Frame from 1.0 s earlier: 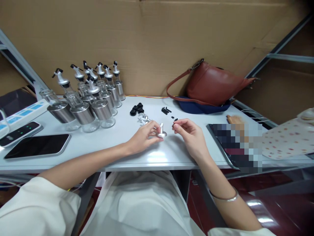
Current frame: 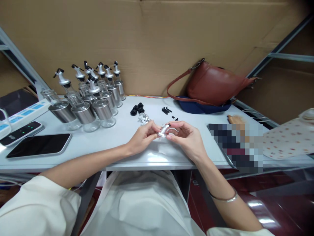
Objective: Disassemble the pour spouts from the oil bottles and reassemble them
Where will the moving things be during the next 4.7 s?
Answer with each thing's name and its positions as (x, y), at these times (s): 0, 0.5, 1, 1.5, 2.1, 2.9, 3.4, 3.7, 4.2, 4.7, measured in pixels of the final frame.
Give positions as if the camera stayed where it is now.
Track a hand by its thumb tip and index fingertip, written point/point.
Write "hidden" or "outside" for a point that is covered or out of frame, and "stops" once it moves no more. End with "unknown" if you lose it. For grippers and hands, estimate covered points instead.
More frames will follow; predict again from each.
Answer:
silver spout body: (163, 132) (167, 134) (171, 127) (169, 126) (164, 134) (161, 137) (161, 133) (162, 132) (159, 133) (158, 137)
small black nozzle tip: (168, 125) (172, 123) (175, 122) hidden hidden hidden hidden hidden hidden hidden
black ribbed stopper: hidden hidden (141, 110) (158, 124) (157, 133) (157, 137) (157, 133) (160, 133) (158, 135) (157, 139)
left hand: (164, 135)/(157, 134) (166, 137)/(165, 135) (140, 109)/(143, 111) (156, 125)/(156, 122) (157, 137)/(156, 129) (160, 142)/(157, 139) (160, 136)/(157, 133) (159, 133)/(157, 129) (159, 140)/(157, 132) (155, 145)/(154, 138)
right hand: (167, 137)/(171, 128) (171, 130)/(169, 126) (175, 126)/(175, 122) (173, 130)/(171, 126) (170, 137)/(164, 136) (163, 139)/(162, 139) (162, 135)/(157, 129) (163, 135)/(157, 126) (161, 138)/(156, 129) (159, 144)/(156, 137)

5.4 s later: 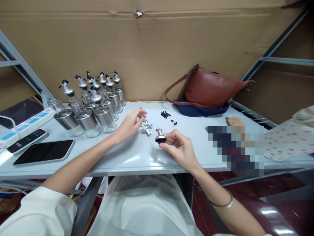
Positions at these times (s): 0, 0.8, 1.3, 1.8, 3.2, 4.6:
silver spout body: (160, 136) (171, 131) (170, 130) (175, 126) (167, 144) (167, 144)
small black nozzle tip: hidden (162, 126) (162, 125) (169, 118) hidden hidden
black ribbed stopper: (161, 142) (174, 136) (173, 135) (177, 131) hidden hidden
black ribbed stopper: hidden (141, 111) (140, 111) (148, 107) (153, 111) (153, 111)
left hand: (144, 119)/(147, 117) (136, 112)/(140, 112) (136, 112)/(138, 111) (162, 113)/(160, 113) (165, 139)/(156, 139) (165, 139)/(156, 139)
right hand: (158, 144)/(164, 140) (174, 132)/(171, 129) (172, 132)/(175, 128) (174, 131)/(178, 127) (159, 143)/(169, 146) (159, 143)/(169, 147)

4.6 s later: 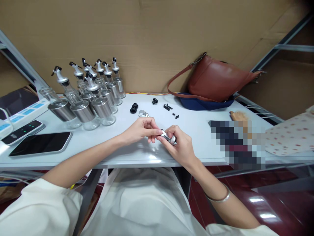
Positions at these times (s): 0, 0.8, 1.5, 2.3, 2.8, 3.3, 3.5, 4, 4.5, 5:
silver spout body: (169, 138) (171, 139) (171, 143) (173, 141) (173, 143) (173, 140) (173, 139) (174, 141) (174, 142) (173, 143)
black flip lever cap: (165, 136) (166, 136) (166, 140) (168, 138) (168, 140) (168, 139) (168, 138) (168, 138) (167, 139) (168, 142)
left hand: (167, 133)/(156, 133) (167, 134)/(157, 135) (168, 135)/(157, 136) (167, 135)/(159, 135) (167, 136)/(158, 136) (165, 136)/(166, 131) (164, 135)/(166, 130) (164, 136)/(167, 132) stops
right hand: (160, 136)/(170, 141) (159, 137)/(174, 142) (161, 138)/(174, 147) (163, 137)/(175, 145) (163, 138)/(173, 147) (162, 137)/(173, 142) (161, 137)/(173, 141) (162, 137)/(175, 144) (162, 138)/(176, 144) (164, 139)/(174, 150)

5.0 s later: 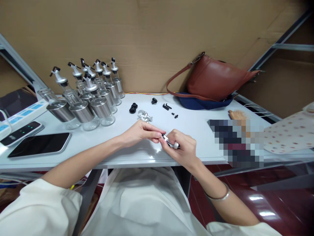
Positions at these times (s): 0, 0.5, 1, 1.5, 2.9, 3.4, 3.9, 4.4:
silver spout body: (172, 143) (174, 151) (157, 139) (170, 129) (165, 118) (160, 123) (126, 110) (62, 85)
black ribbed stopper: hidden hidden hidden (172, 137) (162, 127) (159, 131) (127, 117) (66, 92)
black flip lever cap: (167, 142) (166, 146) (155, 135) (167, 117) (172, 99) (166, 108) (128, 96) (56, 74)
glass oil bottle with steel sleeve: (83, 112) (83, 112) (83, 112) (83, 112) (155, 148) (155, 148) (131, 136) (79, 110)
left hand: (163, 137)/(165, 134) (164, 143)/(163, 141) (154, 125)/(152, 128) (73, 97)/(67, 88) (160, 137)/(161, 114) (158, 135)/(154, 125) (125, 122)/(117, 113) (71, 95)/(55, 90)
right hand: (163, 139)/(173, 149) (161, 147)/(176, 154) (161, 145)/(159, 145) (166, 139)/(166, 130) (167, 132)/(158, 113) (168, 130)/(154, 124) (164, 136)/(164, 113) (162, 125)/(158, 125)

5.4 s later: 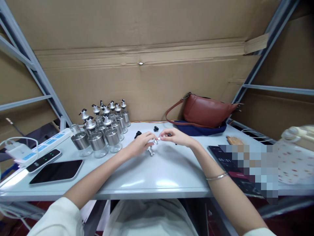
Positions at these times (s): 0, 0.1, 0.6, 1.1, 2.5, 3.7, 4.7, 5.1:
small black nozzle tip: hidden hidden hidden (162, 138) (154, 133) hidden hidden hidden
black flip lever cap: hidden hidden hidden hidden (170, 134) (154, 133) stops
left hand: (153, 144)/(158, 142) (156, 146)/(159, 143) (158, 150)/(157, 147) (154, 144)/(155, 144) (156, 148)/(155, 140) (153, 142)/(152, 142) (149, 141)/(150, 141) (151, 140)/(151, 140)
right hand: (159, 139)/(159, 141) (162, 136)/(161, 138) (174, 141)/(175, 141) (163, 140)/(164, 138) (173, 134)/(171, 135) (155, 139)/(162, 139) (151, 143)/(150, 136) (156, 135)/(152, 134)

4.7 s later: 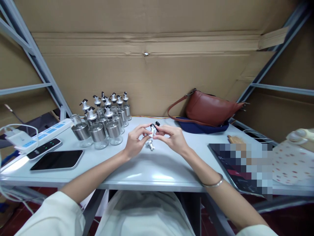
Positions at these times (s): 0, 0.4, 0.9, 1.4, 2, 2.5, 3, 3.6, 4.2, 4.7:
silver spout body: (153, 132) (155, 132) (153, 133) (162, 122) (156, 124) (152, 128) (154, 133) (164, 125) (168, 134) (172, 138)
black flip lever cap: (153, 126) (156, 125) (153, 126) (167, 118) (163, 124) (160, 128) (159, 129) (169, 117) (172, 123) (178, 125)
black ribbed stopper: hidden hidden hidden (138, 132) (147, 125) (147, 128) (150, 134) (160, 129) (164, 139) (168, 143)
glass oil bottle with steel sleeve: (81, 131) (81, 131) (81, 131) (81, 131) (81, 131) (81, 131) (81, 131) (97, 140) (115, 150) (160, 162)
left hand: (151, 135)/(152, 135) (153, 134)/(153, 134) (152, 134)/(153, 135) (137, 128)/(142, 123) (145, 122)/(147, 125) (150, 131)/(149, 127) (152, 135)/(154, 136) unknown
right hand: (153, 137)/(151, 130) (158, 129)/(154, 128) (156, 132)/(154, 131) (162, 118)/(165, 118) (158, 126)/(158, 125) (154, 129)/(154, 129) (153, 131)/(155, 133) (165, 119)/(163, 124) (168, 128)/(170, 121) (175, 132)/(182, 125)

